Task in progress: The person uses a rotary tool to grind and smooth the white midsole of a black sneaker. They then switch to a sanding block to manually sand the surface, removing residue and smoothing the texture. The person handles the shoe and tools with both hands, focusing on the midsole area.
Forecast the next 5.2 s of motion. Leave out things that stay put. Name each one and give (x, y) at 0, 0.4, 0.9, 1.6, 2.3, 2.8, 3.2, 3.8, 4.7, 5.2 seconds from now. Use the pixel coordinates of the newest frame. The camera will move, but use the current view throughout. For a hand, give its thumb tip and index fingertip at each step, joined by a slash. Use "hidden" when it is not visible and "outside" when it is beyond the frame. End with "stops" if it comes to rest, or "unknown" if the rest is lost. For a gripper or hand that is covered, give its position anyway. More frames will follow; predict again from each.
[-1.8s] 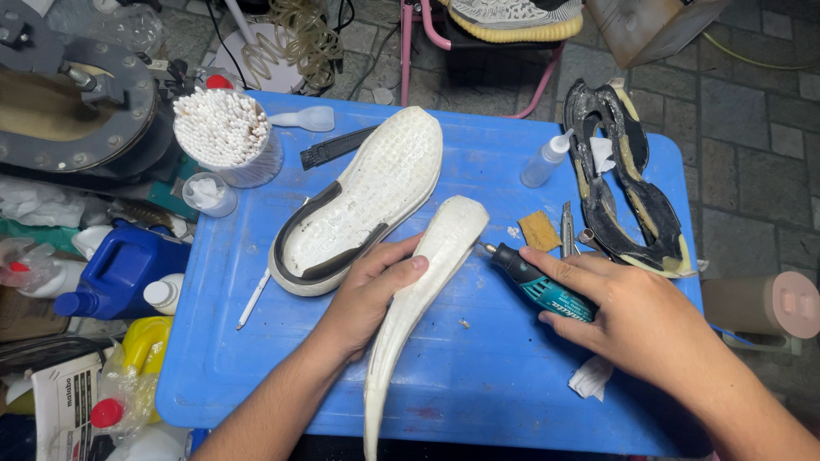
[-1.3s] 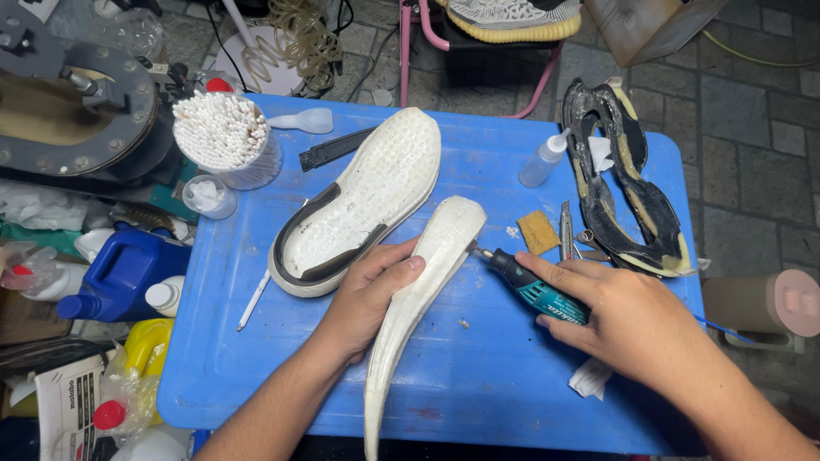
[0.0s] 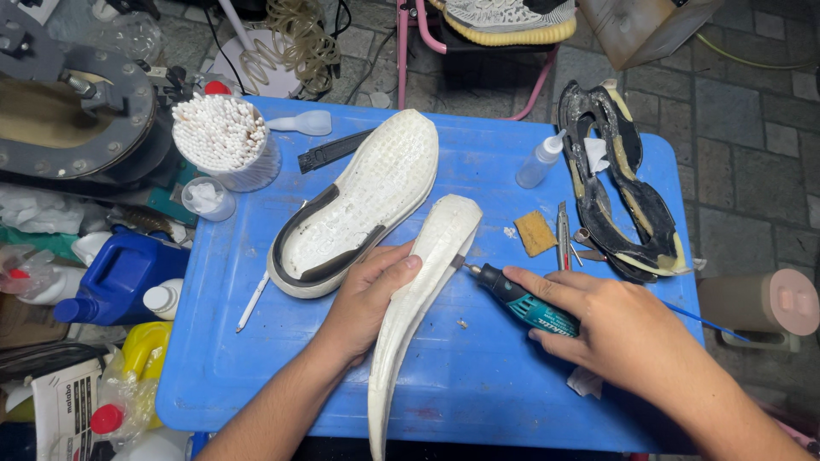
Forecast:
plain white midsole: (410, 302) (410, 301) (412, 301) (410, 301) (411, 301) (411, 300) (412, 299) (413, 300) (409, 307) (405, 321)
teal and black rotary tool: (538, 312) (543, 306) (542, 313) (542, 298) (535, 311) (540, 300) (536, 308) (541, 303) (532, 323) (624, 348)
left hand: (414, 260)/(433, 244) (414, 261)/(432, 243) (412, 258)/(431, 243) (415, 261)/(428, 242) (414, 259)/(430, 244) (414, 259)/(429, 243) (414, 260)/(430, 243) (414, 259)/(429, 244) (404, 255)/(431, 251) (374, 283)/(425, 234)
right hand: (538, 341)/(503, 265) (540, 336)/(510, 259) (541, 341)/(510, 264) (533, 325)/(504, 250) (533, 339)/(500, 264) (533, 331)/(504, 255) (533, 337)/(501, 262) (542, 336)/(508, 261) (531, 353)/(503, 282) (604, 387)/(581, 302)

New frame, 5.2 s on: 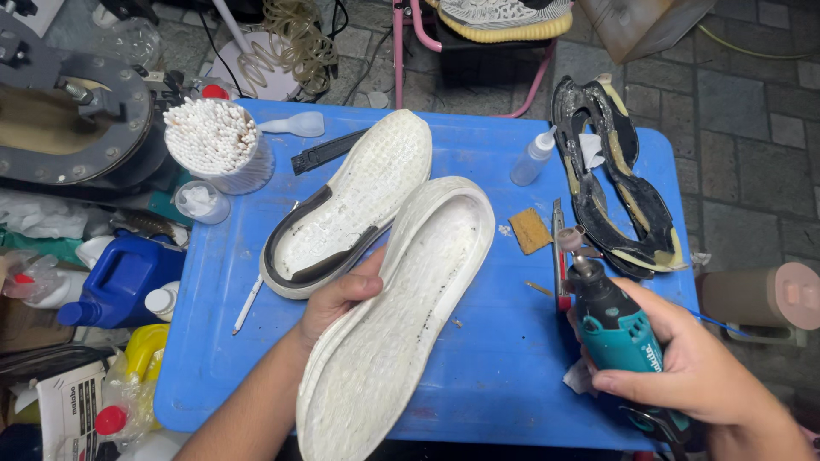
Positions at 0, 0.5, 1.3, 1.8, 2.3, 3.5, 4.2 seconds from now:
plain white midsole: (395, 320) (423, 315) (434, 311) (449, 302) (449, 302) (441, 322) (435, 308)
teal and black rotary tool: (621, 346) (558, 298) (552, 298) (554, 299) (570, 301) (576, 269) (573, 266)
left hand: (368, 283)/(420, 234) (389, 297)/(426, 246) (419, 272)/(421, 234) (467, 355)/(449, 321) (555, 411)/(551, 368) (427, 234)/(416, 220) (429, 233)/(436, 195)
right hand: (602, 385)/(578, 299) (554, 315)/(516, 239) (549, 307)/(515, 243) (552, 304)/(524, 247) (576, 298)/(538, 241) (559, 291)/(579, 233) (564, 288)/(579, 227)

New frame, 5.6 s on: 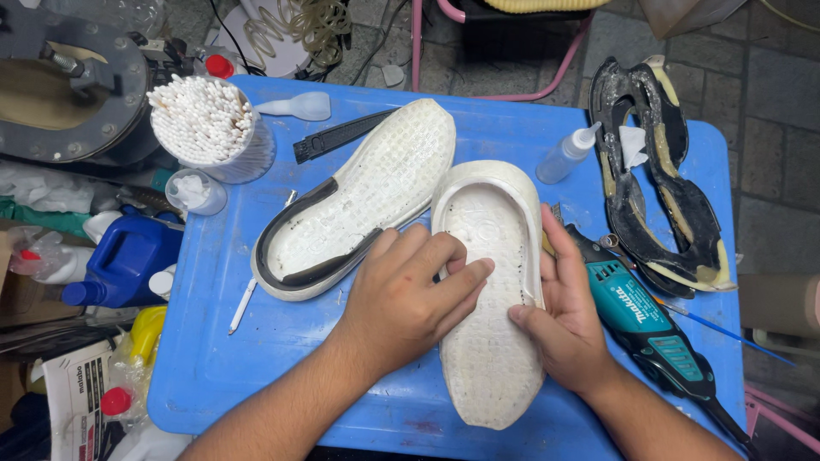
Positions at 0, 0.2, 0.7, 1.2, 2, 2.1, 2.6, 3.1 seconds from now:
plain white midsole: (493, 297) (495, 297) (502, 296) (508, 278) (512, 315) (515, 305) (498, 322) (457, 323)
left hand: (475, 294)/(488, 268) (481, 292)/(489, 268) (474, 299)/(473, 283) (501, 299)/(502, 286) (494, 306)/(487, 288) (484, 299)/(470, 274) (383, 232)/(437, 189) (366, 226)/(427, 201)
right hand: (515, 314)/(543, 210) (515, 318)/(539, 209) (524, 314)/(545, 207) (536, 329)/(548, 204) (519, 328)/(516, 226) (536, 315)/(530, 226) (592, 295)/(560, 268) (547, 303)/(562, 265)

